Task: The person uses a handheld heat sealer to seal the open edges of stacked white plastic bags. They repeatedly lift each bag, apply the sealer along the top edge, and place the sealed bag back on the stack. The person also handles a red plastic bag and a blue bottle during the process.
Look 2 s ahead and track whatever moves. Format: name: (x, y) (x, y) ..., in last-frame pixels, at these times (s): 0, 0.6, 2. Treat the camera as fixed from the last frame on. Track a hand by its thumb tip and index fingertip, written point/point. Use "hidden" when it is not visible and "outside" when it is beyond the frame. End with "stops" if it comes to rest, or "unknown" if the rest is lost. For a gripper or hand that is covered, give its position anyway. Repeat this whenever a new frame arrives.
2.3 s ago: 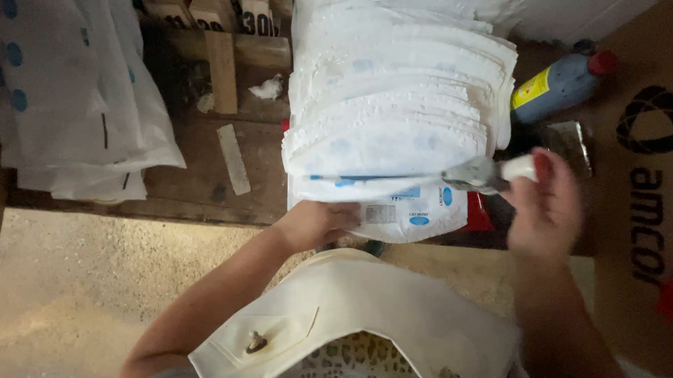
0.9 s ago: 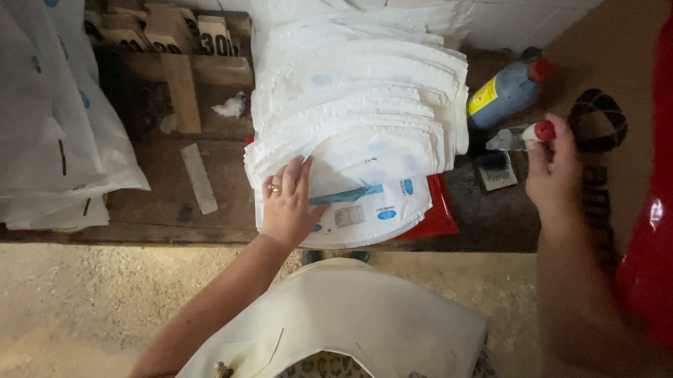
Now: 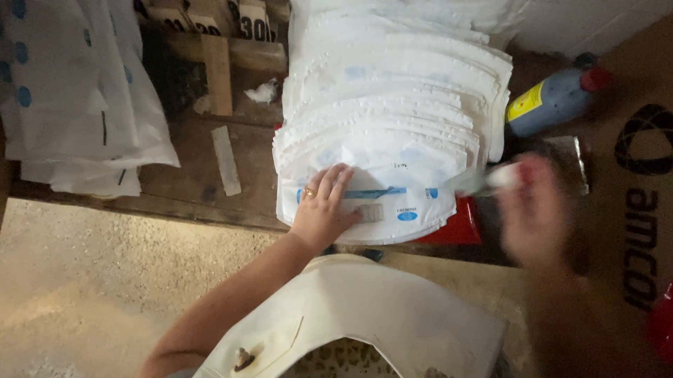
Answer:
hand stamp with red-capped white handle: (488, 181) (425, 173) (394, 185)
left hand: (358, 214)/(350, 171) (342, 233)/(352, 208) (346, 238)/(350, 226)
right hand: (508, 187)/(518, 161) (437, 182)/(448, 156) (407, 192)/(416, 166)

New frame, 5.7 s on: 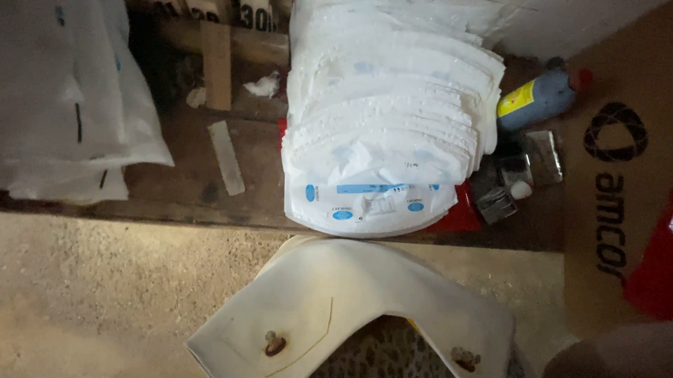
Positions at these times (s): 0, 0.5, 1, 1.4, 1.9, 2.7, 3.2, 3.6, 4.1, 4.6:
large stack of white printed bags: (387, 121) (387, 121) (391, 110) (398, 101) (399, 103) (399, 112) stops

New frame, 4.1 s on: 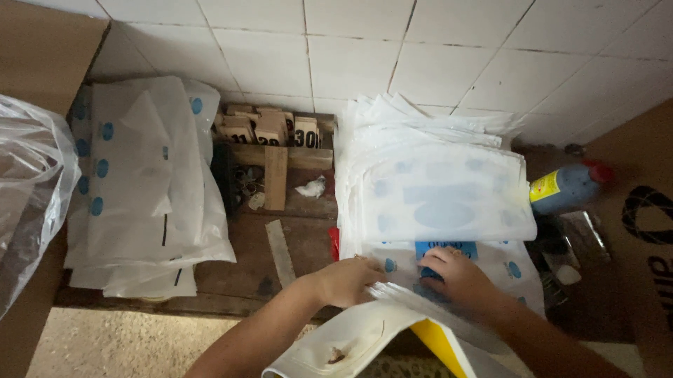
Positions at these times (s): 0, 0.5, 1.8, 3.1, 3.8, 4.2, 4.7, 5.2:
large stack of white printed bags: (436, 200) (436, 200) (436, 200) (436, 200) (436, 200) (436, 200) (434, 193) (437, 167)
small bunch of white printed bags: (415, 297) (421, 299) (497, 320) outside outside outside outside (226, 325)
red plastic bag: (334, 242) (334, 242) (334, 242) (334, 242) (334, 242) (334, 242) (334, 242) (415, 247)
left hand: (380, 303)/(391, 290) (383, 278)/(395, 277) (356, 261)/(369, 249) outside outside outside outside (319, 313)/(304, 297)
right hand: (424, 281)/(419, 267) (431, 301)/(418, 287) unknown

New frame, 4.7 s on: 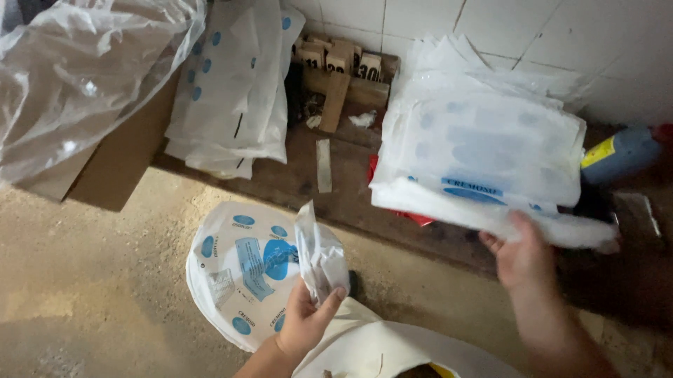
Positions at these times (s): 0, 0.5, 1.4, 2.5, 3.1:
large stack of white printed bags: (478, 147) (486, 124) (491, 97) (490, 135) (494, 125)
small bunch of white printed bags: (268, 273) (271, 181) (358, 92) (329, 63) (347, 114)
red plastic bag: (405, 213) (431, 149) (480, 109) (448, 187) (448, 187)
left hand: (339, 289)/(334, 275) (345, 193)/(336, 180) (425, 107)/(421, 101) (392, 95)/(381, 59) (399, 119)/(408, 133)
right hand: (511, 214)/(525, 200) (525, 134)/(526, 139) (474, 144)/(479, 91) (448, 163)/(446, 121) (448, 146)/(454, 127)

